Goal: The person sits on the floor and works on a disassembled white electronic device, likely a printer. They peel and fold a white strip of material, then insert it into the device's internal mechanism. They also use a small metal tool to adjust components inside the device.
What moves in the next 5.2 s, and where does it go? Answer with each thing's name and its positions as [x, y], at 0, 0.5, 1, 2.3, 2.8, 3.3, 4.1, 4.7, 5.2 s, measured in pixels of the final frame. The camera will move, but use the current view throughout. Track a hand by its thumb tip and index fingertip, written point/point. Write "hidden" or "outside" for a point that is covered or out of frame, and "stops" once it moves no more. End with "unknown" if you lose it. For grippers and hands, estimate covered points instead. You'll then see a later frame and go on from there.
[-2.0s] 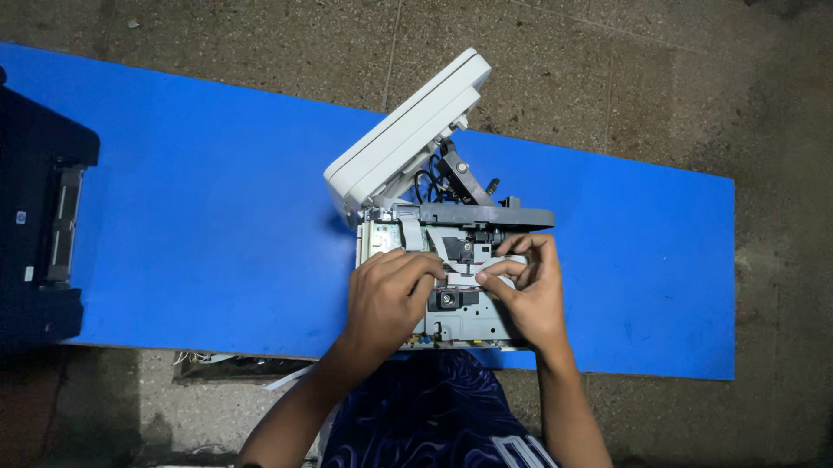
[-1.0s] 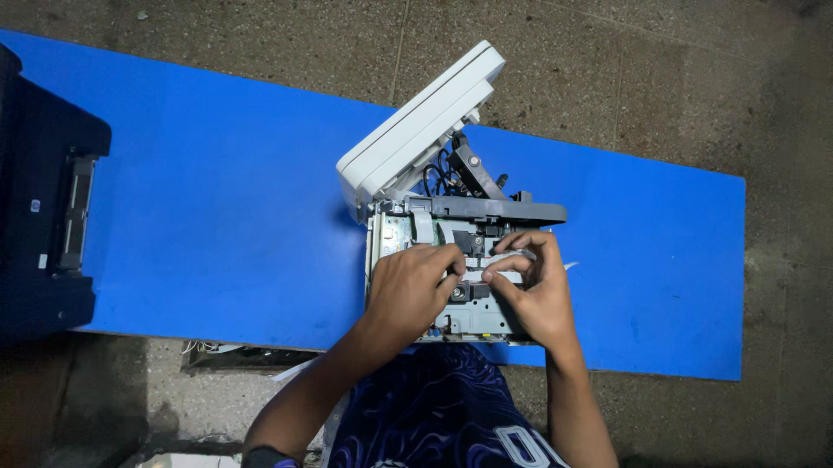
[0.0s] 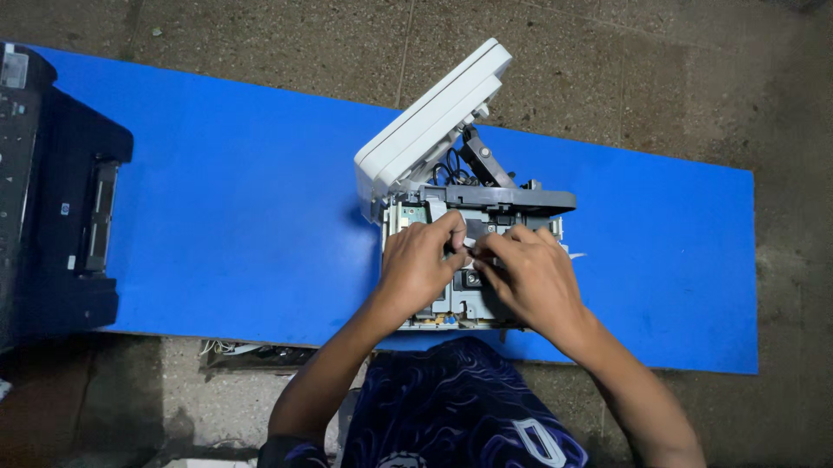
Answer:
short white ribbon cable: [470, 254] [458, 256] [460, 256] [471, 250] [494, 255] [522, 327] [560, 377] [513, 348] [462, 373]
left hand: [468, 256]/[453, 242] [449, 257]/[443, 247] [451, 261]/[449, 247] [473, 267]/[464, 247] [489, 264]/[489, 256] [546, 334]/[548, 320] [581, 378]/[573, 377] [527, 349]/[526, 351] [475, 371]/[476, 371]
right hand: [478, 266]/[484, 255] [479, 250]/[470, 224] [486, 259]/[468, 226] [481, 248]/[500, 225] [504, 263]/[539, 234] [556, 331]/[602, 302] [545, 428]/[542, 409] [482, 327]/[497, 305] [474, 347]/[486, 342]

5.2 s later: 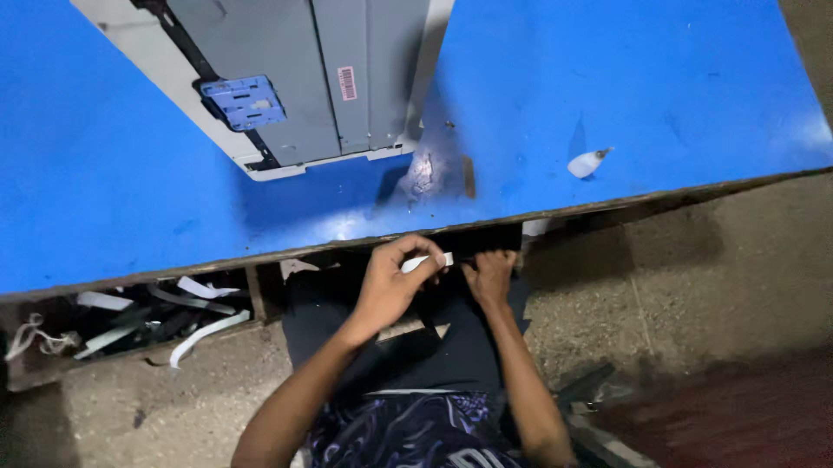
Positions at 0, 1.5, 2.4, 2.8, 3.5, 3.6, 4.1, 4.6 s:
short white ribbon cable: [424, 263] [441, 307] [450, 308] [461, 304] [465, 322] [459, 323] [453, 331] [448, 321]
black-handled scissors: hidden [463, 284] [485, 284] [475, 287] [462, 287] [452, 294] [458, 296] [495, 333]
wooden tool drawer: [449, 244] [455, 278] stops
left hand: [444, 253]/[445, 255] [461, 296]/[464, 296] [464, 306]/[466, 305] [480, 299]/[478, 295] [483, 322]/[480, 318] [476, 325]/[472, 321] [471, 334]/[466, 324] [457, 320]/[460, 317]
right hand: [446, 245]/[459, 231] [452, 290]/[455, 250] [538, 319]/[479, 293] [461, 315]/[456, 297] [460, 323]/[468, 277] [472, 321]/[465, 283] [449, 322]/[459, 285] [496, 385]/[488, 313]

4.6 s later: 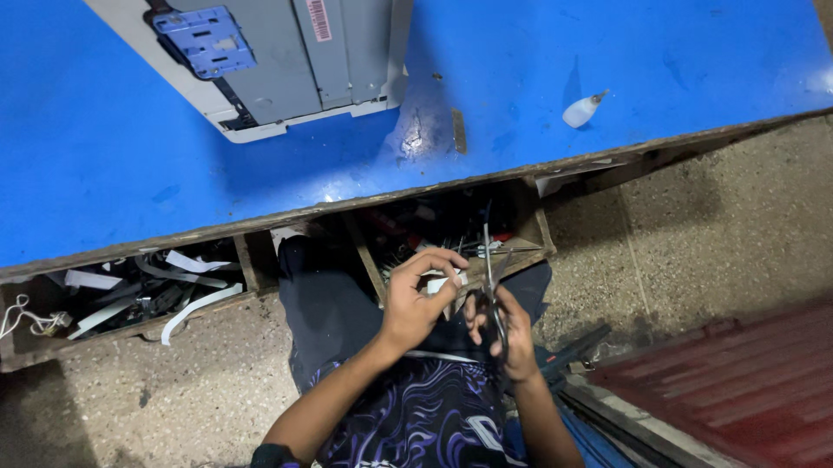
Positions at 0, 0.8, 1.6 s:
left hand: [453, 282]/[456, 278] [472, 280]/[471, 279] [476, 282]/[475, 278]

